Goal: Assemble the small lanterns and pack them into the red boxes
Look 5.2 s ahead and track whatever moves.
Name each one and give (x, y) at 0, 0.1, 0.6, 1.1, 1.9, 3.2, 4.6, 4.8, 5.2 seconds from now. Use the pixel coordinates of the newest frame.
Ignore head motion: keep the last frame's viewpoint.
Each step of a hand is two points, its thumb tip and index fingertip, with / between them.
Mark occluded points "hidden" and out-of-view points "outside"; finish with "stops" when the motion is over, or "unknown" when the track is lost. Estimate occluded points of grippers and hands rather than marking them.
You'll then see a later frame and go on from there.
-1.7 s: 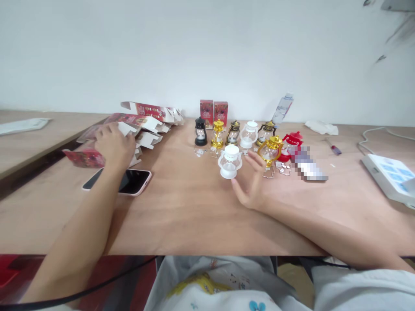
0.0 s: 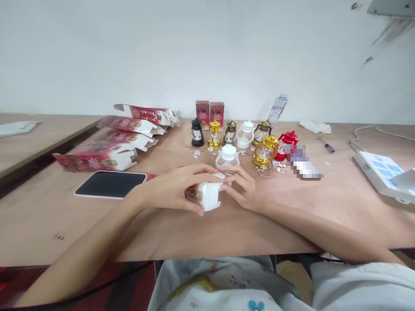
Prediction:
red printed cardboard box: (195, 190) (195, 190) (193, 184) (191, 181) (188, 185) (189, 187) (192, 185) (195, 188) (225, 177)
left hand: (204, 212)/(225, 184) (201, 210)/(225, 184) (209, 199)/(219, 181) (202, 190)/(210, 176) (210, 200)/(206, 192) (216, 216)/(211, 208) (212, 218)/(210, 211) (214, 223)/(209, 221) (211, 231)/(219, 215)
right hand: (223, 188)/(222, 187) (225, 184)/(220, 183) (221, 187)/(217, 179) (221, 188)/(219, 190) (232, 184)/(224, 179) (225, 199)/(222, 193) (218, 202)/(211, 177) (222, 203)/(207, 173) (232, 191)/(239, 144)

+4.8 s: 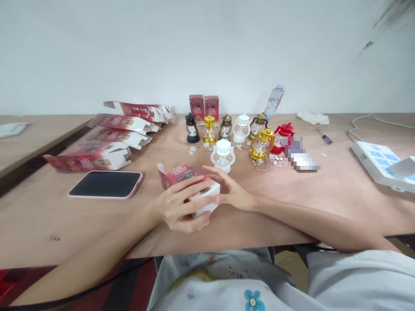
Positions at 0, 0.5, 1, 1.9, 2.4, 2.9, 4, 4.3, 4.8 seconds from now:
red printed cardboard box: (189, 185) (218, 173) (260, 142) (226, 172) (224, 172) (220, 175) stops
small white lantern: (223, 156) (224, 156) (225, 156) (213, 102) (223, 111) (217, 124) (218, 148) (216, 146) (216, 144)
left hand: (209, 219)/(204, 218) (205, 227)/(213, 211) (227, 159)/(225, 144) (216, 103)/(209, 86) (237, 126)/(223, 99) (228, 128)/(221, 113) (223, 152)/(218, 139) (222, 149)/(215, 141) (221, 148)/(214, 139)
right hand: (216, 199)/(201, 169) (225, 187)/(232, 139) (261, 148)/(283, 128) (242, 154)/(237, 166) (236, 151)/(236, 163) (222, 165)/(230, 140) (226, 166)/(229, 144) (229, 164)/(229, 147) (230, 164)/(232, 156)

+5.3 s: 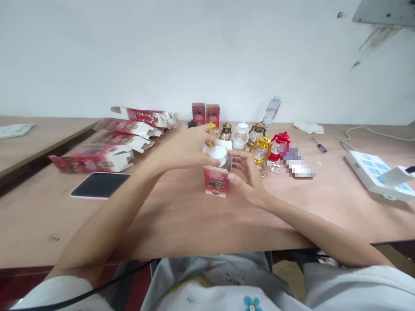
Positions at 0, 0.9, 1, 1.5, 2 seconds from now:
left hand: (219, 162)/(215, 155) (212, 149)/(216, 132) (211, 154)/(217, 131) (226, 174)/(236, 161) (223, 174)/(235, 165)
right hand: (227, 175)/(231, 155) (227, 173)/(226, 156) (227, 172)/(227, 163) (223, 180)/(222, 154) (217, 189)/(224, 158)

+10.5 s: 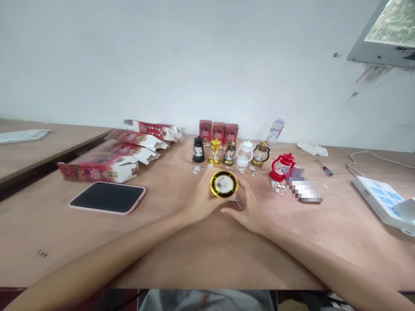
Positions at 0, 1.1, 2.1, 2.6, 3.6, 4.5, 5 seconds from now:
round gold lantern: (224, 186) (251, 180) (249, 193) (242, 190) (245, 193) (246, 182) (241, 189)
small button battery: hidden (235, 198) (248, 196) (240, 187) hidden hidden hidden
left hand: (233, 194)/(229, 176) (231, 203)/(234, 196) (244, 197)/(242, 196) (242, 185)/(240, 186) (247, 193)/(241, 192) (232, 189)/(228, 190) (241, 188)/(239, 187)
right hand: (224, 208)/(233, 178) (240, 185)/(244, 176) (236, 194)/(243, 179) (232, 199)/(243, 173) (239, 196)/(245, 179) (240, 183)/(247, 173) (236, 190)/(239, 178)

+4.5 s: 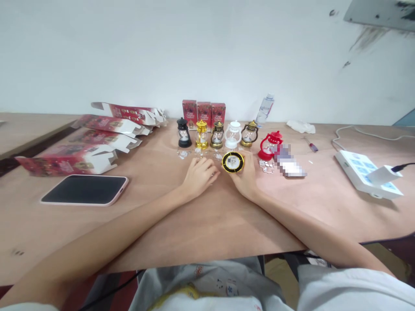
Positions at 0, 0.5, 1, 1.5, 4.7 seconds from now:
round gold lantern: (233, 163) (228, 171) (228, 167) (232, 163) (229, 168)
left hand: (219, 171)/(215, 173) (226, 169)/(224, 169) (218, 158)/(217, 158) (209, 180)/(210, 172) unknown
right hand: (227, 165)/(233, 155) (222, 172)/(225, 160) (223, 170)/(228, 158) (226, 167)/(233, 156) (222, 173)/(229, 160)

